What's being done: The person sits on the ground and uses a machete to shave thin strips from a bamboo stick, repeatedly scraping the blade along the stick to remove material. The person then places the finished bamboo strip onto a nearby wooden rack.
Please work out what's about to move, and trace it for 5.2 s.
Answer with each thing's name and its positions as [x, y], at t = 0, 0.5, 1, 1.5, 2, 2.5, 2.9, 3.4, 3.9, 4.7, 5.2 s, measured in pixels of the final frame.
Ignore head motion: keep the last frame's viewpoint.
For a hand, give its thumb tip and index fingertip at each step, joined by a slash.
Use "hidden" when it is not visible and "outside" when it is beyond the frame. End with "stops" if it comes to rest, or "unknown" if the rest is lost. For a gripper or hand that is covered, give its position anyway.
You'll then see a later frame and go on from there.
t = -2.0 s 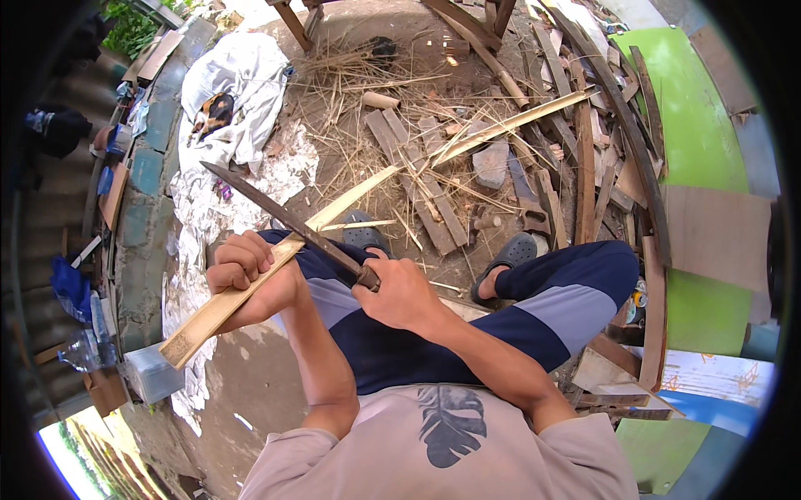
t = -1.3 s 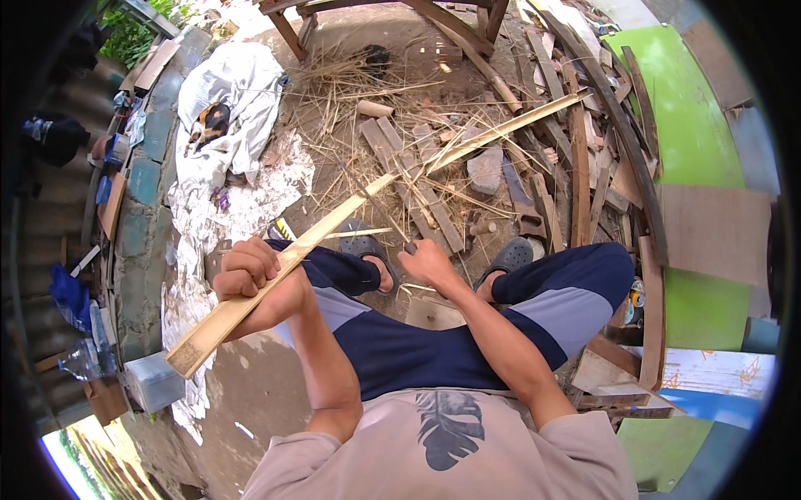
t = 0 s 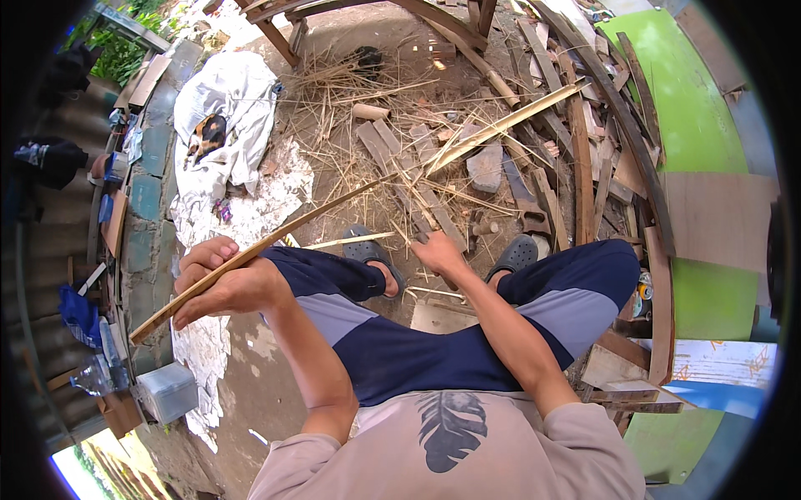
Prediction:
long split bamboo strip: [260, 246] [275, 250] [268, 255] [265, 252] [269, 236] [254, 213] [246, 206] [240, 208] [242, 190] [240, 232] [225, 237]
machete with dark blade: [403, 210] [340, 211] [308, 227] [324, 219] [391, 203] [400, 196] [418, 200] [418, 199] [420, 196] [453, 210] [439, 196]
left hand: [178, 335]/[212, 279] [180, 350]/[217, 294] [177, 351]/[206, 298] [172, 345]/[204, 294] [161, 326]/[195, 276] [144, 290]/[186, 237] [132, 274]/[163, 213] [145, 266]/[179, 212] [158, 213]/[194, 183] [123, 269]/[164, 234] [142, 261]/[175, 233]
right hand: [414, 247]/[421, 253] [377, 262]/[386, 264] [373, 269]/[384, 269] [384, 258]/[393, 256] [411, 239]/[423, 240] [422, 228]/[430, 230] [438, 218]/[444, 226] [437, 229]/[462, 245] [435, 230]/[449, 248] [464, 228]/[480, 238] [467, 194]/[474, 191]

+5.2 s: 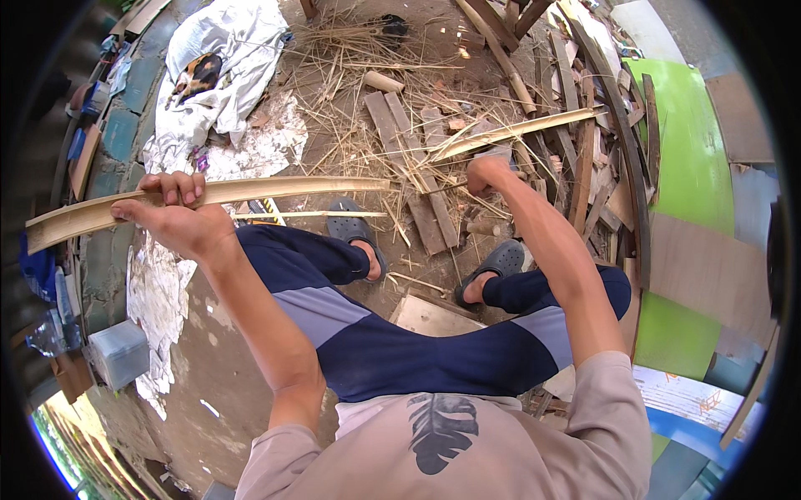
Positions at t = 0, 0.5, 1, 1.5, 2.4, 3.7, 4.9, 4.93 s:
long split bamboo strip: [222, 192] [232, 177] [268, 171] [288, 176] [311, 182] [301, 181] [307, 191] [310, 190]
machete with dark blade: [448, 186] [457, 158] [364, 191] [334, 186] [346, 178] [310, 182] [354, 188] [346, 190]
left hand: [110, 212]/[158, 178] [129, 194]/[175, 170] [140, 179]/[194, 181] [188, 162]/[223, 187] [230, 163]/[252, 194] [222, 161]/[243, 191] [231, 175]/[251, 204] [232, 176]/[253, 205]
right hand: [478, 191]/[485, 190] [475, 178]/[496, 184] [392, 245]/[406, 248] [370, 255]/[383, 254] [374, 253]/[384, 256] [361, 258]/[374, 260] [375, 262]/[383, 268] [374, 261]/[382, 267]

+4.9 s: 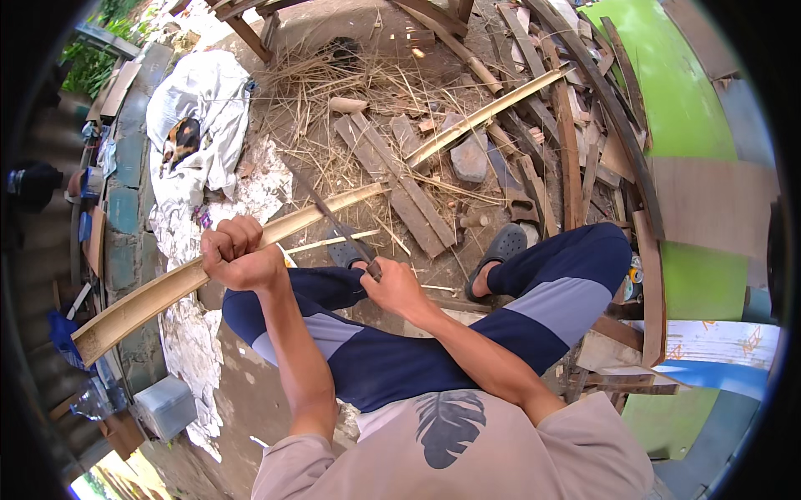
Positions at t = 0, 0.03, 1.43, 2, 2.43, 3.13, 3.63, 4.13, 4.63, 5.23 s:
long split bamboo strip: [269, 232] [271, 231] [263, 219] [259, 219] [262, 211] [264, 207] [267, 207] [271, 199] [268, 201] [264, 197]
machete with dark blade: [328, 214] [321, 217] [359, 198] [364, 199] [335, 192] [367, 194] [349, 193] [376, 193] [358, 189] [339, 187]
left hand: [204, 237]/[228, 254] [205, 238]/[229, 255] [193, 224]/[211, 244] [189, 218]/[210, 236] [191, 213]/[210, 232] [187, 210]/[210, 229] [189, 211]/[210, 234] [189, 199]/[210, 223] [184, 204]/[205, 227] [181, 198]/[201, 222]
right hand: [363, 275]/[373, 279] [361, 275]/[372, 279] [381, 242]/[389, 242] [395, 241]/[404, 242] [373, 238]/[382, 237] [390, 235]/[398, 237] [379, 235]/[389, 235] [391, 226]/[397, 231] [385, 229]/[393, 231] [372, 232]/[381, 232]

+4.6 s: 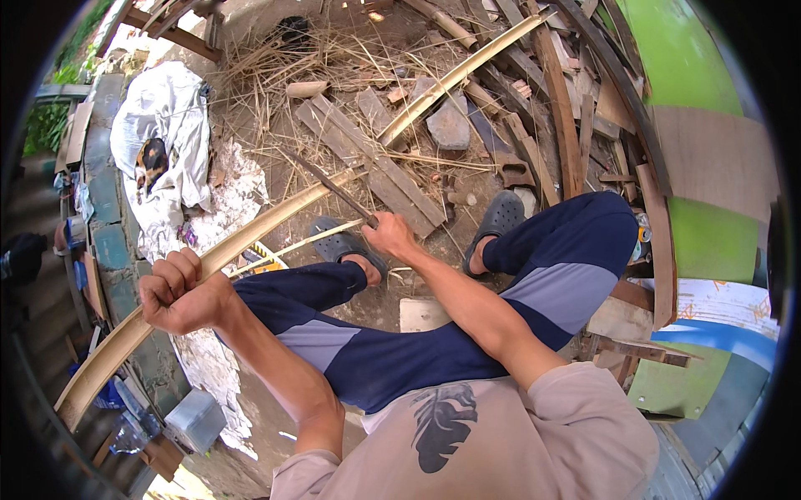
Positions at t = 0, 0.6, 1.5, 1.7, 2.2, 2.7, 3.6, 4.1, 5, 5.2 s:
long split bamboo strip: [222, 254] [217, 249] [213, 245] [209, 245] [211, 239] [210, 240] [211, 238] [209, 243] [212, 244] [212, 250]
machete with dark blade: [332, 186] [309, 191] [370, 190] [329, 185] [357, 182] [347, 184] [302, 197] [313, 198] [346, 180] [323, 195]
left hand: [141, 288]/[169, 299] [135, 283]/[163, 296] [138, 273]/[162, 291] [134, 272]/[158, 286] [127, 271]/[151, 285] [128, 274]/[148, 290] [126, 269]/[148, 286] [128, 274]/[149, 289] [134, 279]/[154, 294] [134, 283]/[154, 298]
right hand: [367, 225]/[378, 223] [352, 234]/[363, 230] [393, 227]/[403, 229] [367, 223]/[377, 223] [372, 217]/[381, 218] [366, 222]/[374, 222] [356, 233]/[366, 230] [362, 230]/[371, 228] [377, 220]/[387, 220] [359, 229]/[369, 225]

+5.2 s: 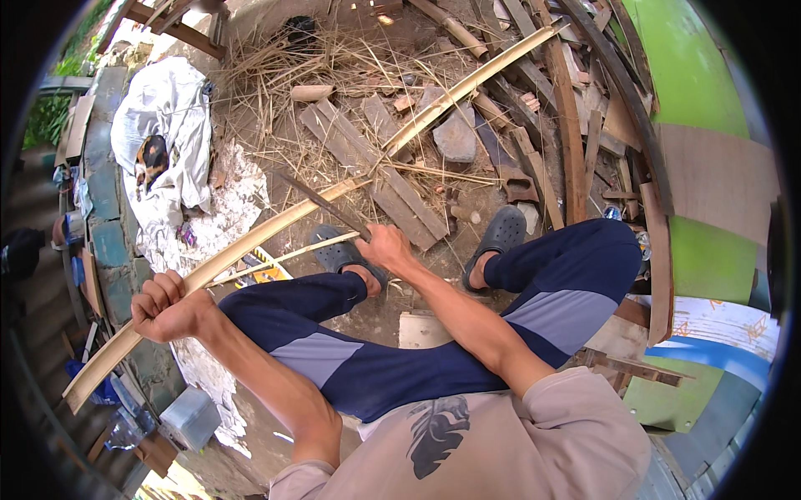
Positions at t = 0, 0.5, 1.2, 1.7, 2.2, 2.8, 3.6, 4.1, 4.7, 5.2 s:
long split bamboo strip: [214, 266] [213, 265] [216, 262] [217, 252] [219, 256] [222, 250] [219, 255] [221, 258] stops
machete with dark blade: [325, 205] [313, 211] [326, 204] [365, 190] [357, 198] [362, 191] [385, 192] [349, 192] [346, 195] [333, 200]
right hand: [361, 241]/[371, 237] [362, 246]/[370, 238] [361, 242]/[370, 238] [382, 229]/[389, 230] [382, 236]/[390, 238] [382, 229]/[391, 231] [401, 232]/[411, 234] [381, 233]/[390, 231] [379, 237]/[388, 234] [370, 235]/[379, 233]

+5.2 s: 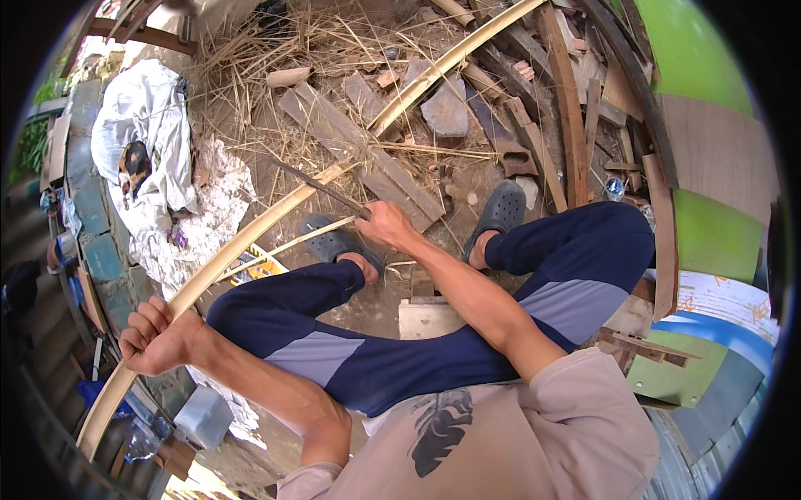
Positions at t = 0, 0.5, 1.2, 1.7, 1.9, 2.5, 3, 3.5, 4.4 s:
machete with dark blade: [320, 187] [343, 179] [316, 194] [321, 191] [352, 189] [319, 192] [374, 173] [342, 180] [363, 176]
right hand: [362, 221]/[371, 218] [369, 214]/[379, 214] [360, 226]/[367, 217] [366, 228]/[377, 220] [379, 226]/[390, 223] [362, 226]/[370, 220] [398, 211]/[405, 209] [382, 215]/[390, 211] [383, 212]/[392, 213]

